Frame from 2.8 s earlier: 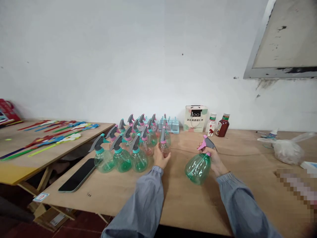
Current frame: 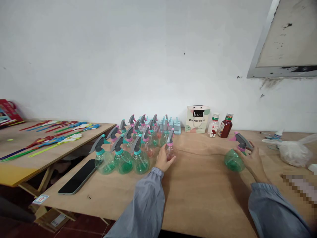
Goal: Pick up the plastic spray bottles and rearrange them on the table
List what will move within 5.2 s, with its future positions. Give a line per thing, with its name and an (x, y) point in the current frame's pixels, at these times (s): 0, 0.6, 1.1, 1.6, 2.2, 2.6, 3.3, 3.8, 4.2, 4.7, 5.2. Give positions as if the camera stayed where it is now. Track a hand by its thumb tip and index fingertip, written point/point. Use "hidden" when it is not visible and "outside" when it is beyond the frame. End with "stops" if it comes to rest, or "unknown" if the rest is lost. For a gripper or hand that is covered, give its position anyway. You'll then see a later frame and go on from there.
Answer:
pink spray bottle: (170, 149) (171, 148) (175, 151) (194, 165) (202, 167) (202, 168) (197, 173) (197, 175) (198, 176) (196, 174) (195, 173)
green spray bottle with teal collar: (165, 136) (165, 136) (165, 136) (165, 136) (167, 135) (169, 148) stops
left hand: (174, 157)/(166, 144) (174, 158)/(167, 144) (178, 161)/(172, 146) (200, 181)/(189, 160) (173, 139)/(165, 133) (173, 153)/(165, 144) stops

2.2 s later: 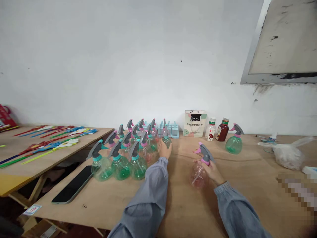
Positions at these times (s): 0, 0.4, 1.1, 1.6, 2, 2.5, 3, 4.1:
pink spray bottle: (200, 172) (200, 173) (195, 179) (195, 181) (195, 182) (193, 180) (192, 179) (196, 171)
green spray bottle with teal collar: (165, 139) (167, 153) (168, 155) (168, 155) (168, 155) (169, 154) (168, 154) (168, 158)
left hand: (171, 144)/(163, 138) (172, 157)/(164, 149) (172, 160)/(163, 150) (172, 160)/(164, 150) (172, 160)/(164, 150) (172, 160)/(164, 150) (172, 160)/(164, 150) (194, 185)/(189, 170)
right hand: (197, 161)/(195, 159) (199, 156)/(196, 154) (196, 158)/(194, 156) (196, 159)/(194, 159) (196, 158)/(194, 159) (195, 158)/(193, 157) (195, 158)/(193, 155) (205, 154)/(200, 147)

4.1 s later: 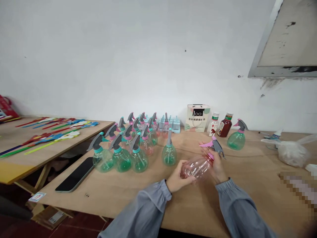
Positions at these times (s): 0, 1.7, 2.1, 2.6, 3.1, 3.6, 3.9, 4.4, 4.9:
pink spray bottle: (200, 165) (258, 150) (256, 148) (254, 146) stops
green spray bottle with teal collar: (169, 152) (170, 150) (170, 151) (170, 150) (180, 156) (197, 171) (199, 172) (201, 174) (201, 177)
pink spray bottle: (166, 126) (166, 126) (166, 126) (166, 126) (166, 126) (166, 126) (167, 125) (170, 142) (170, 152)
left hand: (195, 179)/(191, 164) (177, 158)/(165, 144) (176, 157)/(165, 144) (174, 156)/(166, 146) (184, 163)/(175, 151) (175, 138)/(171, 134) (172, 127)/(164, 121) (177, 146)/(169, 140) (175, 158)/(169, 149)
right hand: (208, 149)/(203, 142) (248, 151)/(265, 151) unknown

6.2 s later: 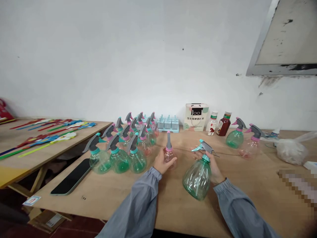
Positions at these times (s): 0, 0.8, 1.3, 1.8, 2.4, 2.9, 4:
green spray bottle with teal collar: (198, 175) (207, 165) (264, 165) (266, 162) (272, 160) hidden (273, 160)
pink spray bottle: (169, 152) (169, 152) (169, 152) (169, 153) (169, 153) (173, 156) (199, 166)
left hand: (175, 159)/(168, 149) (175, 159)/(168, 149) (175, 158)/(168, 148) (175, 158)/(168, 148) (176, 159)/(168, 149) (176, 159)/(172, 150) (139, 147)/(128, 144)
right hand: (204, 150)/(198, 149) (216, 146)/(211, 144) (268, 151)/(272, 149) (254, 160)/(278, 156) (256, 154)/(288, 155) unknown

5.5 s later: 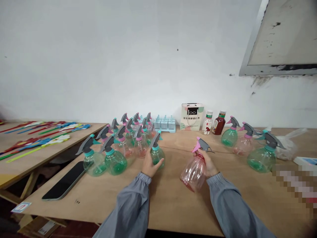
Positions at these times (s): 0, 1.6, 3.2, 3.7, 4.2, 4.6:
pink spray bottle: (195, 170) (194, 167) hidden hidden (291, 177) (291, 177)
green spray bottle with teal collar: (157, 153) (158, 154) (158, 155) (158, 155) (168, 159) (184, 167)
left hand: (162, 158)/(153, 147) (162, 158)/(153, 147) (163, 160)/(155, 148) (163, 160)/(154, 148) (169, 166)/(163, 150) (158, 160)/(155, 148)

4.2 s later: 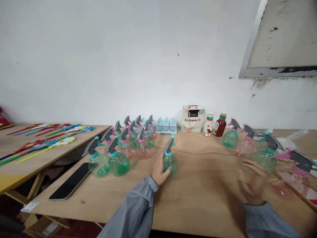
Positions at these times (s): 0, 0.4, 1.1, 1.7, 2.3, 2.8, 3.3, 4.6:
green spray bottle with teal collar: (169, 161) (186, 169) (196, 171) (194, 174) (194, 173) (194, 170) (195, 169) (219, 148)
pink spray bottle: (143, 147) (143, 147) (152, 149) (156, 150) stops
left hand: (170, 167)/(165, 152) (160, 161)/(157, 150) (157, 155)/(148, 147) (160, 157)/(151, 147) stops
right hand: (227, 170)/(232, 163) (177, 159)/(187, 143) (197, 150)/(192, 145) (196, 151)/(194, 149) (198, 150)/(195, 148) (199, 149)/(197, 148) (200, 148)/(198, 146) (214, 154)/(229, 151)

